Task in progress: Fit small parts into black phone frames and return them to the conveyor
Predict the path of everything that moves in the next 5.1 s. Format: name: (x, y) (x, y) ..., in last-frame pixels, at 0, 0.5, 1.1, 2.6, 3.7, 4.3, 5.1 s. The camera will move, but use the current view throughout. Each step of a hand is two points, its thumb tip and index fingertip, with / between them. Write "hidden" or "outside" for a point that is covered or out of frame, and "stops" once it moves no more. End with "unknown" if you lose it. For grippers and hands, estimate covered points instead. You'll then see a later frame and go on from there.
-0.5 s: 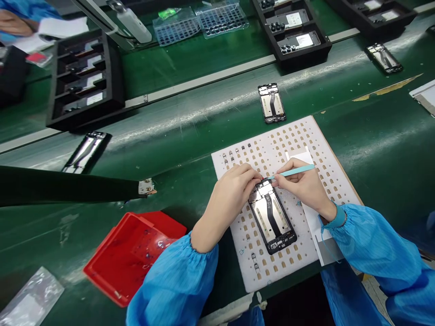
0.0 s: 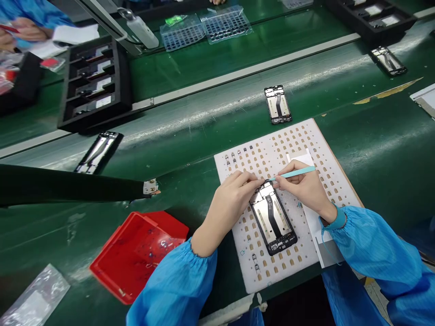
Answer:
teal tweezers: (293, 173) (293, 173) (296, 170) (324, 149) (320, 150) (285, 174) (285, 179)
left hand: (256, 185)/(264, 183) (256, 189)/(263, 184) (262, 199)/(263, 187) (282, 188)/(286, 171) (290, 186)/(296, 168) (251, 185)/(258, 182) (252, 189)/(260, 181)
right hand: (272, 178)/(280, 179) (273, 178)/(280, 178) (274, 175)/(282, 175) (303, 152)/(311, 152) (298, 154)/(305, 155) (265, 179)/(275, 179) (267, 183)/(273, 182)

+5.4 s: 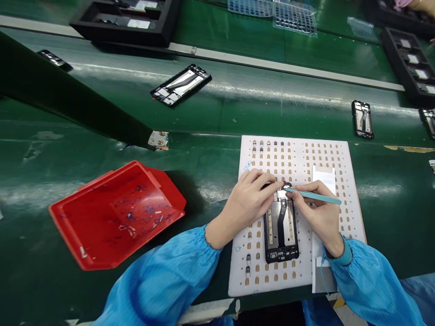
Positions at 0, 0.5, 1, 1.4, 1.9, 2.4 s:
teal tweezers: (313, 196) (311, 201) (309, 204) (305, 212) stops
right hand: (293, 192)/(296, 192) (293, 194)/(292, 193) (293, 198)/(289, 197) (291, 202)/(285, 201) stops

